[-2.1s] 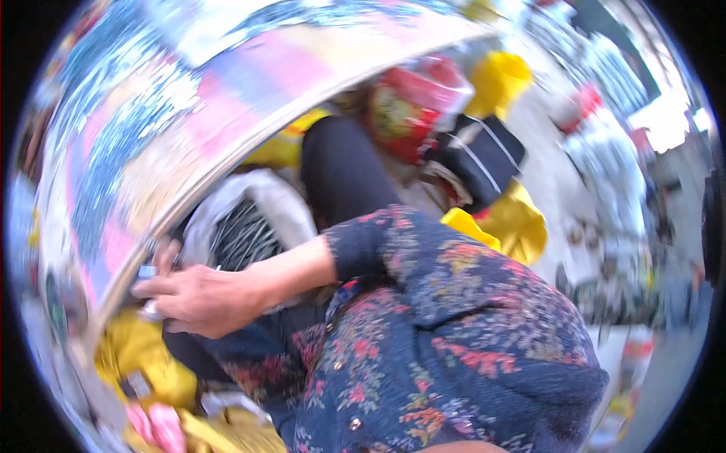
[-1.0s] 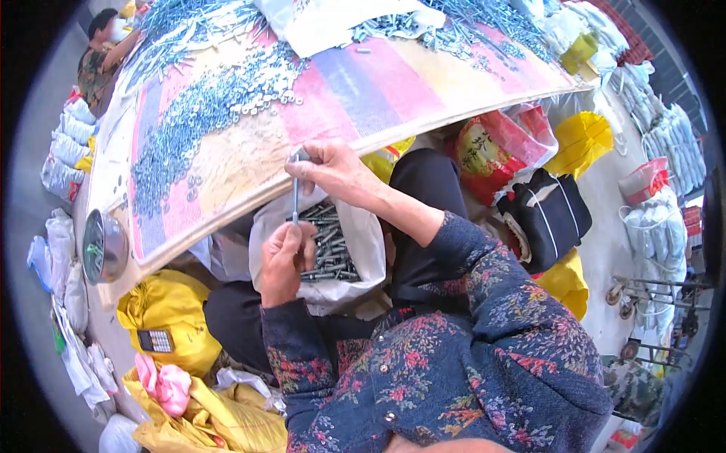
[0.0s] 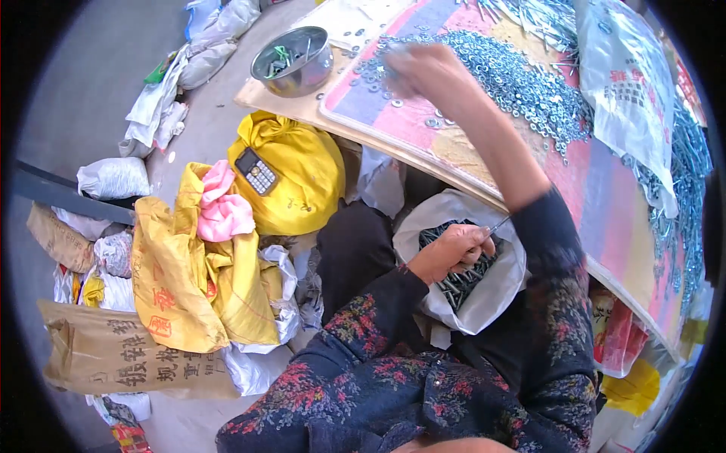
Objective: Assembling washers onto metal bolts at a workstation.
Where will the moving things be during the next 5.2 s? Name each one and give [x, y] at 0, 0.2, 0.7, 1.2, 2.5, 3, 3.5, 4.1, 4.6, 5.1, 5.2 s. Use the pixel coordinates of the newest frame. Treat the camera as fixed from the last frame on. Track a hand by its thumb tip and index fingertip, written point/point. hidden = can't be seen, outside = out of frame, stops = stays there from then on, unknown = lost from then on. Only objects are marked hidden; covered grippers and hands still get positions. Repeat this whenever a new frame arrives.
single long steel bolt: [495, 229] [496, 226] [500, 218] [518, 212] [618, 240] [617, 259] [620, 268] [619, 268] [621, 260] [626, 247] [629, 244]
left hand: [486, 228]/[487, 254] [472, 221]/[479, 234] [480, 224]/[480, 247] [502, 222]/[507, 237] [622, 252]/[616, 254] [619, 261]/[618, 261] [623, 265]/[619, 267] [618, 267]/[621, 267] [620, 264]/[617, 263] [625, 254]/[618, 257] [628, 252]/[620, 257]
right hand: [389, 59]/[389, 73] [334, 45]/[339, 55] [654, 232]/[653, 238] [640, 206]/[639, 205] [683, 215]/[684, 221] [674, 195]/[680, 202] [678, 201]/[685, 207] [677, 206]/[682, 209] [679, 210]/[680, 211] [676, 221]/[675, 220] [679, 216]/[677, 219]

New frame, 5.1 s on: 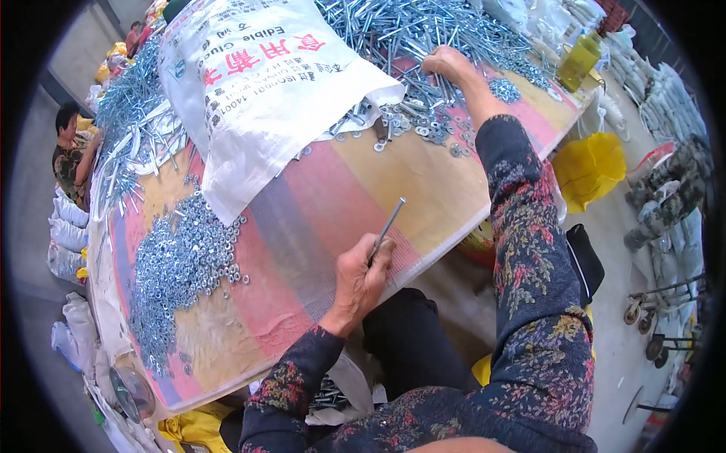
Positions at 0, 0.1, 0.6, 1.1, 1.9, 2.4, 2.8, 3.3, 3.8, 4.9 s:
single long steel bolt: [385, 231] [383, 226] [340, 226] [284, 248] [330, 273] hidden hidden hidden hidden hidden
bunch of long steel bolts: [429, 63] [426, 62] [387, 169] [361, 132] [355, 190] [343, 306] [326, 377] [390, 438] [408, 441] [386, 446]
left hand: [389, 243]/[390, 249] [389, 238]/[391, 246] [342, 207]/[357, 212] [282, 233]/[294, 242] [344, 264]/[367, 261] [316, 280]/[339, 273] [344, 371]/[343, 365] [413, 445]/[413, 417] [427, 443]/[432, 430] [407, 450]/[410, 431]
right hand: [429, 68]/[430, 65] [423, 64]/[428, 65] [361, 152]/[359, 154] [341, 144]/[351, 160] [330, 178]/[331, 164] [323, 339]/[326, 303] [382, 353]/[383, 329] [378, 423]/[369, 409] [393, 419]/[381, 404] [383, 430]/[382, 422]

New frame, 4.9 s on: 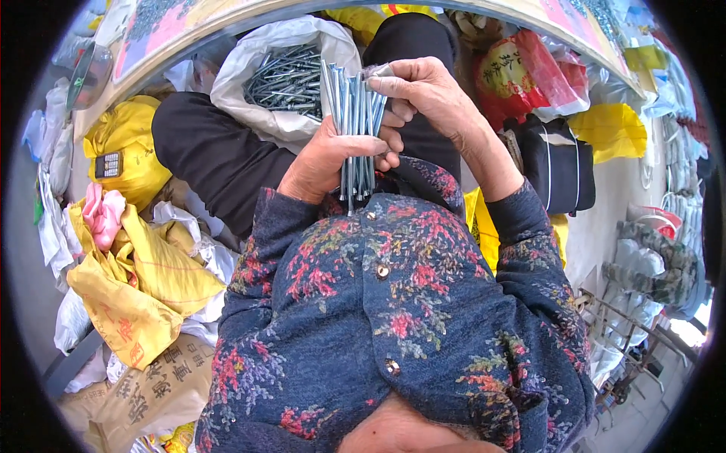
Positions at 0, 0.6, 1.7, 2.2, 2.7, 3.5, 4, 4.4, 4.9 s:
bunch of long steel bolts: [355, 130] [350, 138] [363, 119] [366, 106] [342, 90] outside outside outside [337, 15]
left hand: [382, 143]/[395, 123] [355, 104]/[387, 112] [381, 150]/[393, 138] [384, 144]/[397, 136] [360, 76]/[369, 81] outside outside outside [370, 16]/[369, 19]
right hand: [375, 80]/[370, 89] [413, 82]/[419, 69] [358, 86]/[356, 85] [359, 74]/[358, 77] outside [370, 6]/outside [393, 7]/[397, 2] [368, 18]/[373, 14] outside

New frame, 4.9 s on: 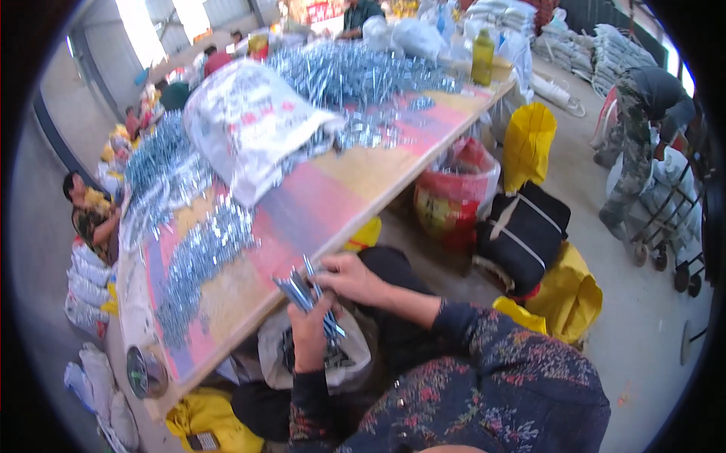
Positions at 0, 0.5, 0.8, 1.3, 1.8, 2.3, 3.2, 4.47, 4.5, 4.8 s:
bunch of long steel bolts: [311, 304] [295, 324] [294, 328] [296, 324] [298, 327] [300, 326] [291, 328] [298, 330] [297, 330] [290, 328]
left hand: [329, 293]/[330, 293] [304, 312]/[305, 311] [302, 313]/[308, 315] [310, 316]/[312, 315] [312, 318]/[314, 318] [316, 320]/[314, 319] [307, 321]/[310, 319] stops
right hand: [316, 277]/[312, 274] [287, 263]/[292, 268] [336, 175]/[338, 170] [337, 153]/[342, 144] [340, 149]/[342, 143] [342, 149]/[346, 144] [361, 131]/[359, 137] [367, 129]/[373, 127] [371, 128]/[375, 126] [371, 119]/[373, 115]

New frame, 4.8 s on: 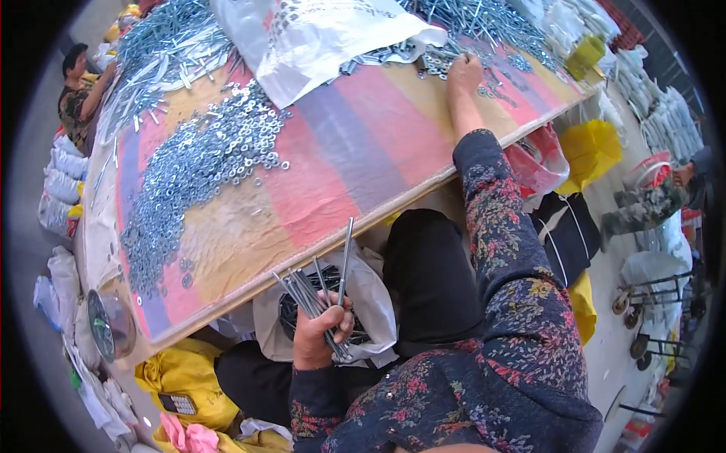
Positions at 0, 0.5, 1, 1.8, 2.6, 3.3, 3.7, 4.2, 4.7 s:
bunch of long steel bolts: [314, 310] [314, 314] [299, 317] [294, 311] [288, 309] [285, 316] [277, 322] [301, 313] [295, 310]
short metal sleeve: hidden hidden [377, 117] [314, 178] [309, 182] [311, 177] [292, 204] [314, 215] [315, 213]
left hand: [339, 312]/[343, 304] [337, 315]/[341, 306] [319, 302]/[322, 300] [306, 295]/[310, 293] [300, 290]/[299, 284] [298, 296]/[289, 290] [294, 305]/[295, 301] [319, 301]/[319, 302] [315, 297]/[314, 293]
right hand: [462, 55]/[463, 51] [438, 52]/[445, 53] [394, 109]/[387, 111] [317, 186]/[322, 176] [315, 191]/[322, 180] [313, 186]/[309, 183] [300, 189]/[296, 196] [308, 202]/[319, 201] [313, 203]/[323, 203]

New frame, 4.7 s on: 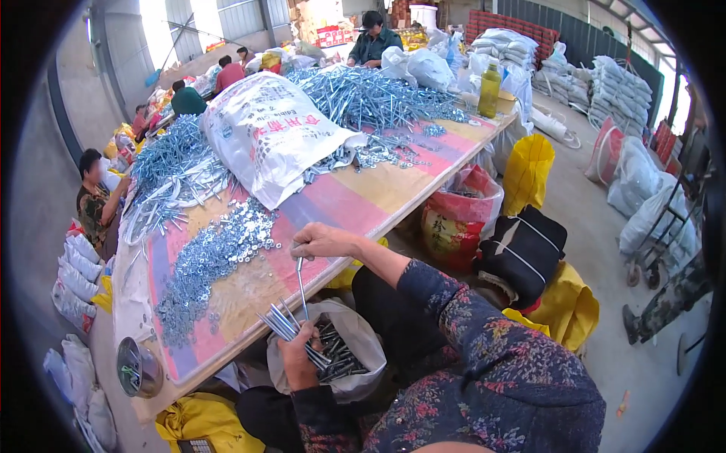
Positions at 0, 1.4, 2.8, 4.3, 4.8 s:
bunch of long steel bolts: [296, 337] [284, 339] [278, 339] [268, 358] [268, 357]
short metal sleeve: [299, 263] [287, 305] hidden hidden hidden
left hand: [309, 325]/[309, 324] [290, 322]/[296, 321] [285, 326]/[287, 317] [271, 348]/[267, 344] [274, 339]/[274, 339]
right hand: [296, 254]/[304, 257] [282, 293]/[279, 294] [287, 309]/[288, 309] [257, 292]/[251, 287] [239, 286]/[245, 292]

